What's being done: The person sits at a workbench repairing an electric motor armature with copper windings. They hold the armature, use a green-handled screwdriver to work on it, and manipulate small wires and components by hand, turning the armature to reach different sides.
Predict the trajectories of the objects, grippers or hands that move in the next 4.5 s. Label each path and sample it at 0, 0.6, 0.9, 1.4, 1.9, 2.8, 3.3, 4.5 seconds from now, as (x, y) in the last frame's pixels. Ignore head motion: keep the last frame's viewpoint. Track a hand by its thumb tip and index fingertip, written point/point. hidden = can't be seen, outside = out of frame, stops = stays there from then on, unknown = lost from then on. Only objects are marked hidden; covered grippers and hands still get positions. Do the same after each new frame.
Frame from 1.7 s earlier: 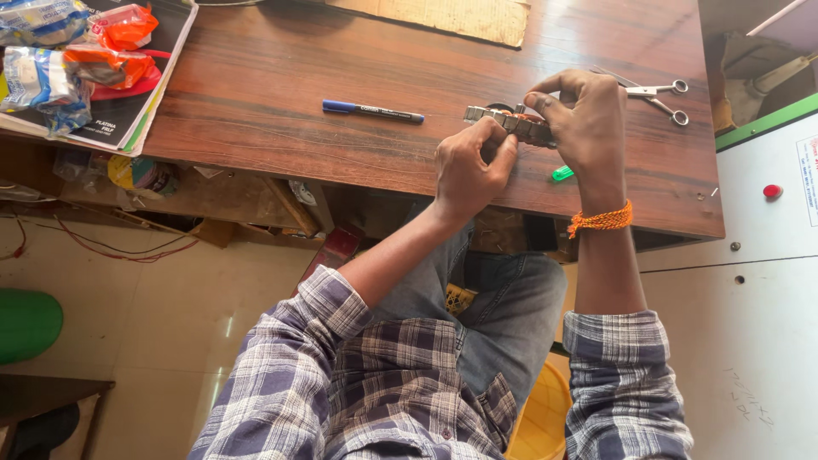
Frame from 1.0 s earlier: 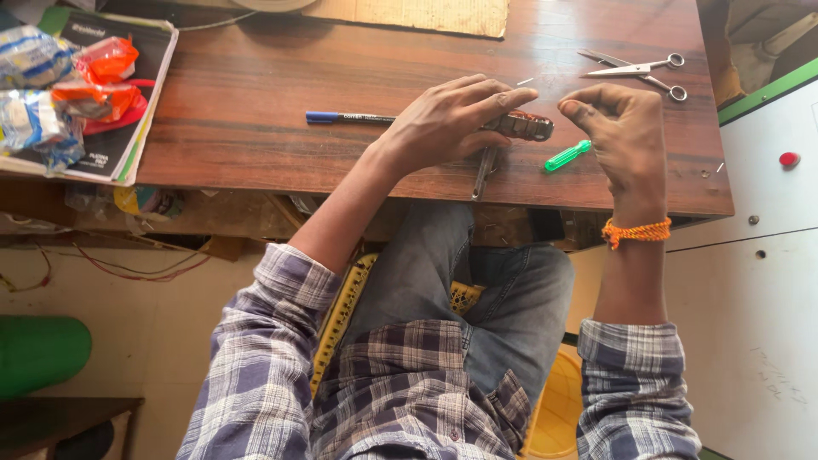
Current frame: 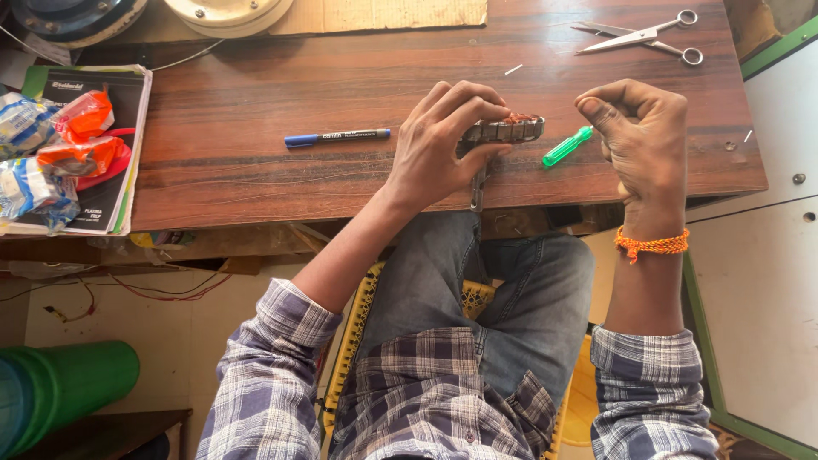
motor armature with copper windings: (496, 130) (495, 129) (496, 125) (477, 126) (483, 127) (507, 137) (493, 129) (491, 135)
left hand: (508, 147)/(503, 116) (503, 144)/(497, 109) (481, 166)/(501, 155) (482, 145)/(474, 157) (488, 144)/(489, 162) (520, 159)/(540, 97) (489, 151)/(510, 151) (519, 152)/(517, 94)
right hand: (578, 99)/(583, 99) (524, 187)/(517, 179) (497, 189)/(495, 183) (513, 116)/(519, 111) (517, 93)/(520, 85) (534, 145)/(538, 141) (513, 172)/(512, 169) (533, 113)/(540, 106)

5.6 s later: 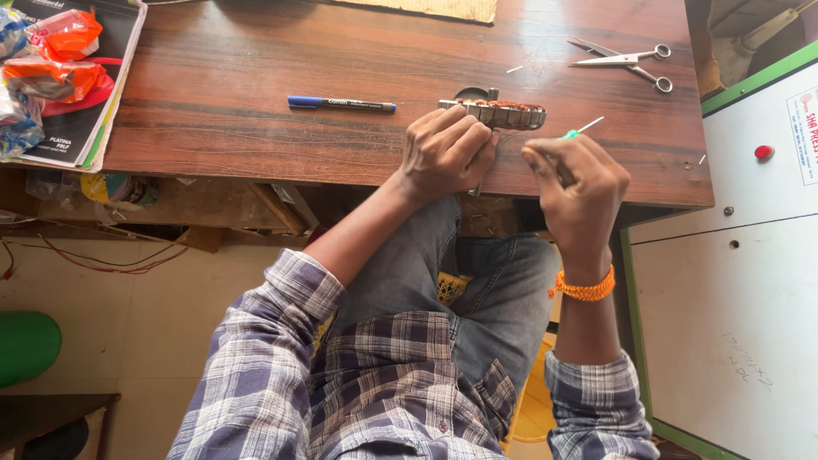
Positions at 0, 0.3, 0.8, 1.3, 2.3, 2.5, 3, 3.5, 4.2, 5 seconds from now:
left hand: (493, 131)/(475, 145) (492, 129)/(480, 138) (516, 134)/(545, 88) (511, 140)/(532, 83) (494, 136)/(479, 136) (489, 135)/(478, 132) (510, 139)/(520, 104) (499, 140)/(525, 129) (496, 141)/(480, 136) (486, 128)/(477, 123)
right hand: (526, 149)/(534, 145) (508, 90)/(510, 85) (548, 106)/(551, 104) (523, 137)/(524, 136) (517, 144)/(524, 139) (507, 95)/(514, 91) (547, 112)/(551, 110) (526, 143)/(523, 141) (520, 151)/(525, 144) (506, 88)/(511, 82)

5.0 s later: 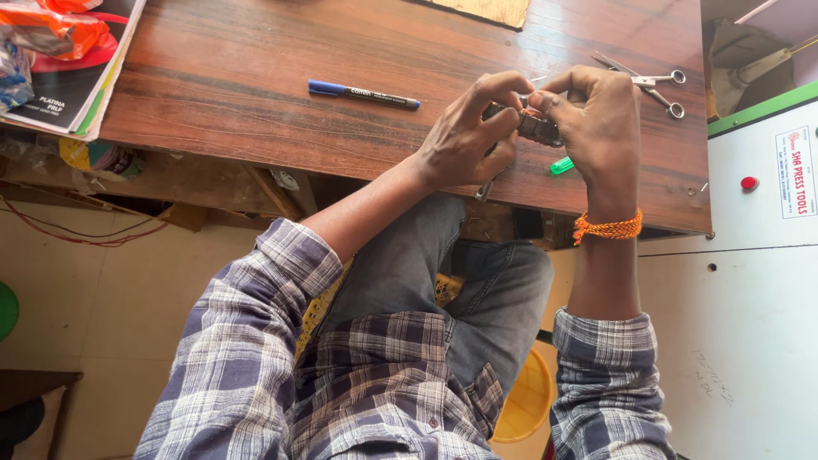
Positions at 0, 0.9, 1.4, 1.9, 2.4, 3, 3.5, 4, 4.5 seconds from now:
motor armature with copper windings: (515, 123) (526, 113) (528, 107) (517, 102) (519, 105) (528, 110) (522, 109) stops
left hand: (513, 136)/(506, 130) (537, 127)/(568, 102) (527, 139)/(529, 137) (521, 114)/(498, 120) (520, 122)/(504, 125) (540, 128)/(556, 81) (525, 141)/(550, 130) (528, 134)/(518, 128) (514, 125)/(506, 117)
right hand: (537, 98)/(543, 92) (543, 134)/(538, 134) (521, 170)/(526, 164) (544, 103)/(554, 100) (546, 83)/(554, 79) (547, 134)/(550, 129) (535, 142)/(536, 143) (549, 158)/(554, 153) (543, 83)/(545, 76)

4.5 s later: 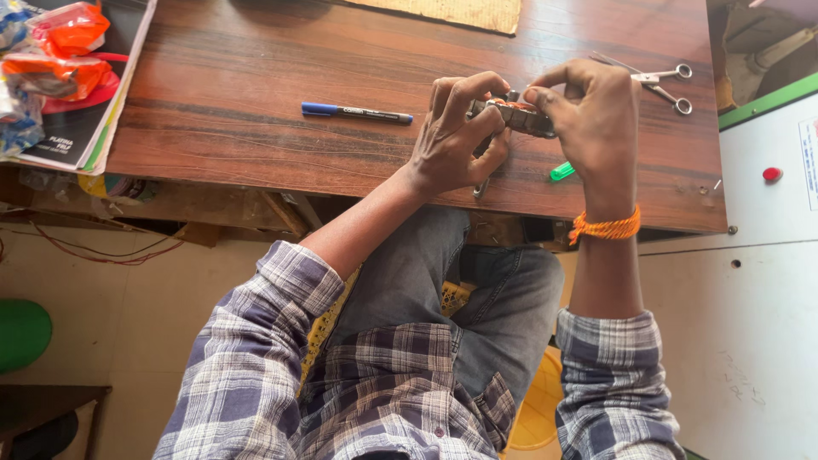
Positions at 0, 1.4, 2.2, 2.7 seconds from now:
motor armature with copper windings: (507, 116) (521, 121) (537, 122) (524, 123)
left hand: (505, 135)/(496, 128) (528, 102)/(538, 89) (561, 100)/(563, 80) (534, 110)/(524, 102)
right hand: (533, 91)/(535, 84) (573, 137)/(571, 133) (546, 154)/(545, 142) (543, 141)/(545, 144)

